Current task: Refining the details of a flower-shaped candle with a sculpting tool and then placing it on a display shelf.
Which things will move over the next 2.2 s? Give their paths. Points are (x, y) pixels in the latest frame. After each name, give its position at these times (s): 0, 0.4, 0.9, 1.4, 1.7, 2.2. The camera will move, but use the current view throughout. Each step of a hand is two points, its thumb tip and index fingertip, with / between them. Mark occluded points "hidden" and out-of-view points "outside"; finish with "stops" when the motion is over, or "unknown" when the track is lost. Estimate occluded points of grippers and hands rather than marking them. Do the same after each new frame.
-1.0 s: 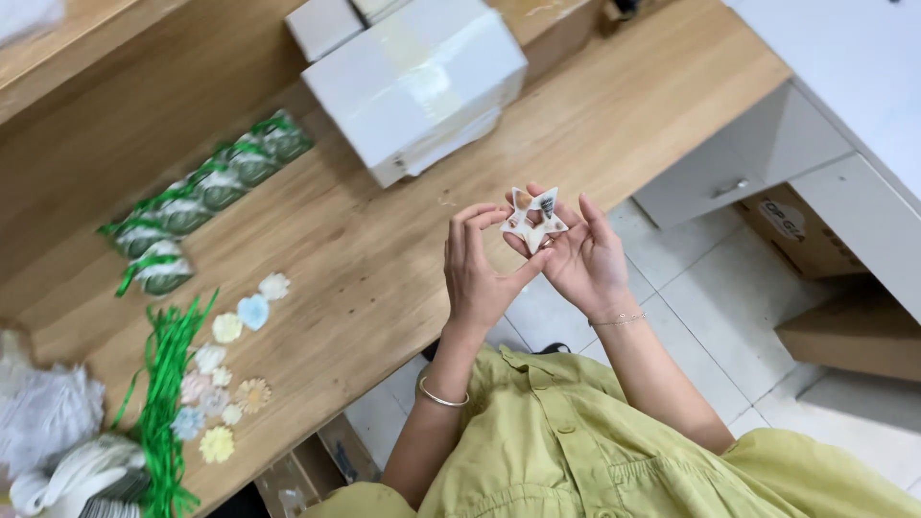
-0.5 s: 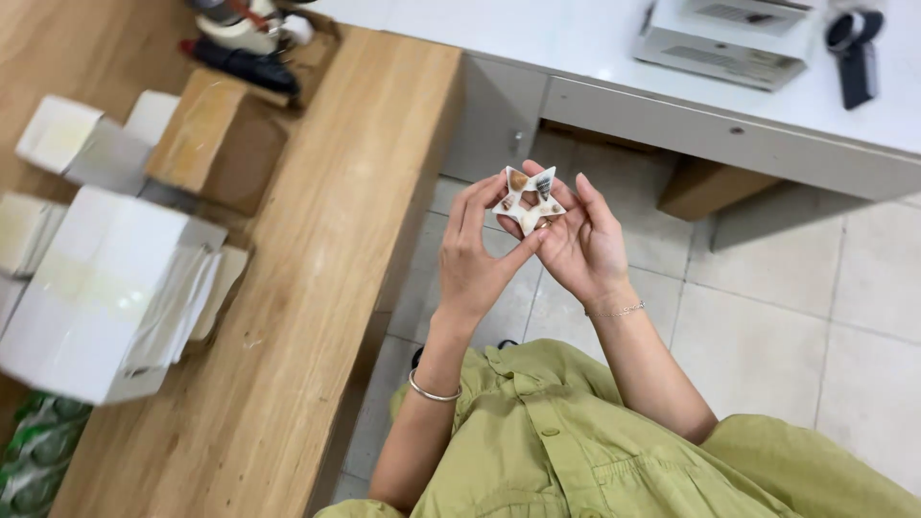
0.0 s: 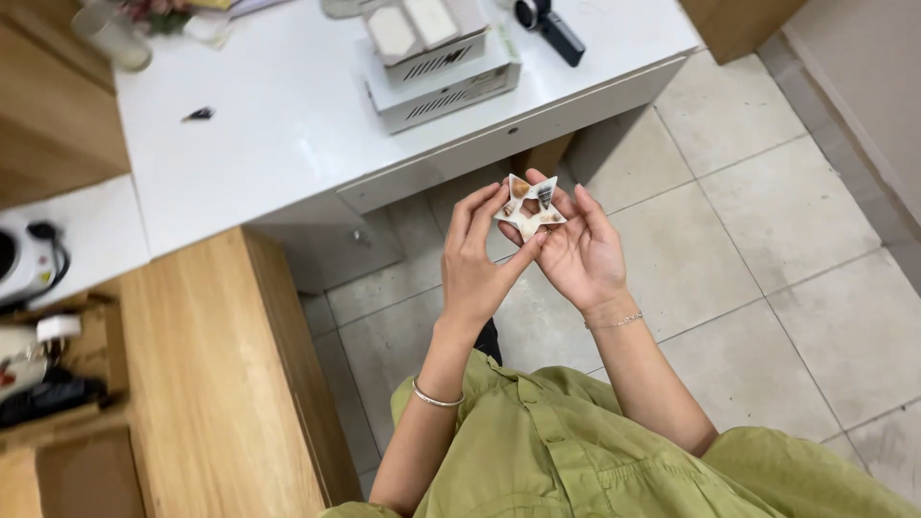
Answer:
white star-shaped candle with shells: (531, 206) (609, 80) outside outside outside outside
left hand: (542, 237)/(505, 184) (605, 108)/(595, 51) outside outside outside outside
right hand: (580, 187)/(531, 172) (661, 80)/(622, 54) outside outside outside outside

